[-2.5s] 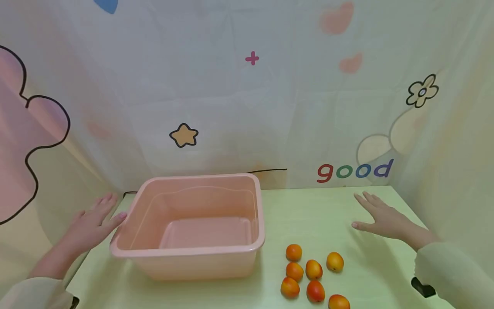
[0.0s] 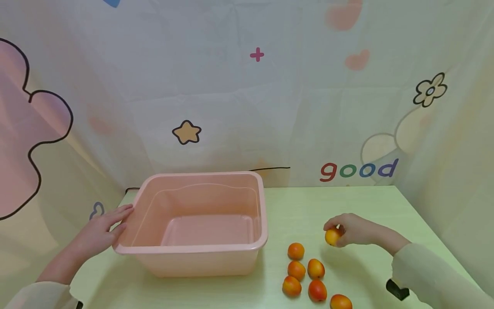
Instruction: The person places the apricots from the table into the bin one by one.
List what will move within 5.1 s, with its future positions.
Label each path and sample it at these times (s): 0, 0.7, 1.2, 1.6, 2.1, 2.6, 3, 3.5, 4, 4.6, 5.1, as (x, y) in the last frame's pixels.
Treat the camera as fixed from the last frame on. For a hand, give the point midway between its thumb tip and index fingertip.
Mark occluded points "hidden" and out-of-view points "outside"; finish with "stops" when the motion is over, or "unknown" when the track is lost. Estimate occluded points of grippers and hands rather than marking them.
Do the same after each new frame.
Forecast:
yellow-orange apricot: (333, 236) (303, 202) (278, 192) (253, 196) (229, 212) (226, 226) (228, 229) (231, 239) stops
right hand: (325, 233) (299, 201) (275, 193) (253, 196) (232, 212) (229, 226) (230, 230) (227, 223) (252, 196) (284, 218) (288, 235)

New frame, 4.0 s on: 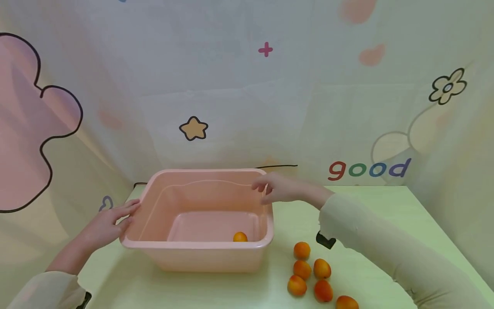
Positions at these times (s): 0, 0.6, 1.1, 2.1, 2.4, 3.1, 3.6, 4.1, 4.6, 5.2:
small orange apricot: (302, 251) (302, 251) (302, 251) (300, 250) (300, 243) (298, 219) (294, 200) (274, 186) (249, 183) (229, 187)
right hand: (258, 194) (290, 217) (294, 234) (297, 245) (296, 239) (296, 217) (292, 200) (277, 187) (250, 182) (231, 186)

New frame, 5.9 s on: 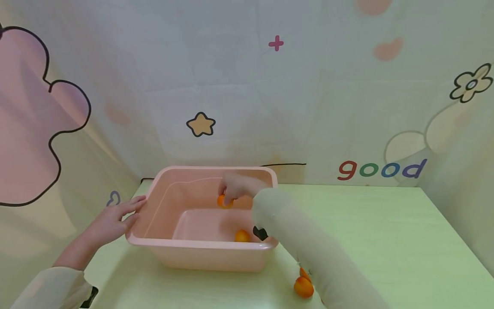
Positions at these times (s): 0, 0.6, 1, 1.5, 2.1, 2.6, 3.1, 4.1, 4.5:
small orange apricot: (225, 201) (225, 214) (227, 218) (223, 215) stops
right hand: (225, 199) (226, 210) (228, 215) (225, 211) (232, 190) (250, 182) (273, 185) (301, 212) (307, 224)

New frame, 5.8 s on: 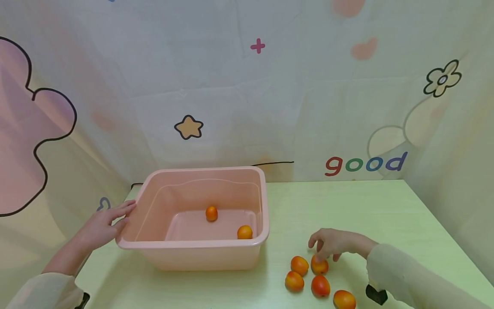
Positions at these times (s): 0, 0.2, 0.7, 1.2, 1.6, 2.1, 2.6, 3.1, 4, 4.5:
yellow-red apricot: (320, 264) (319, 264) (320, 260) (319, 242) (313, 225) (302, 207) (286, 194) (260, 191) (228, 191) hidden
right hand: (310, 248) (309, 251) (312, 251) (312, 237) (307, 222) (297, 206) (283, 195) (259, 191) (227, 192) unknown

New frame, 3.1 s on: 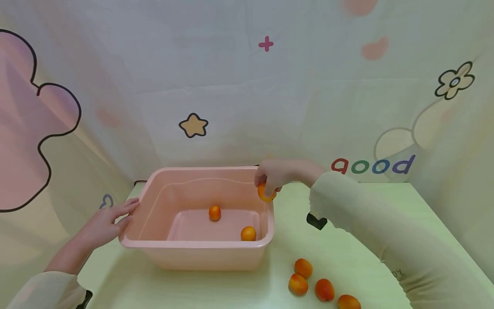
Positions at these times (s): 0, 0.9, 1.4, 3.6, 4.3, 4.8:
yellow-red apricot: (266, 192) (233, 192) hidden hidden hidden hidden
right hand: (264, 192) (232, 192) unknown

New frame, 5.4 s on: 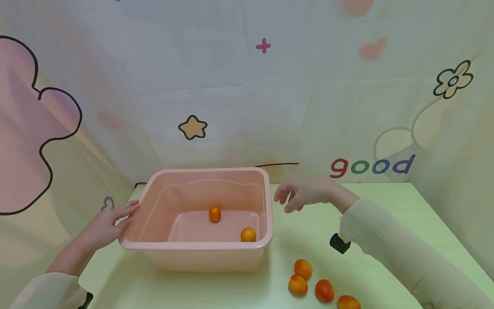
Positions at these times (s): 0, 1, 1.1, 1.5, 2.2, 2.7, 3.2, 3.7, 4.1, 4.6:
orange apricot: (303, 269) (303, 269) (303, 269) (303, 269) (302, 269) (304, 265) (307, 246) (302, 223) (294, 206) (277, 195)
right hand: (280, 204) (291, 233) (291, 235) (293, 246) (298, 262) (301, 258) (303, 241) (299, 220) (292, 205) (275, 196)

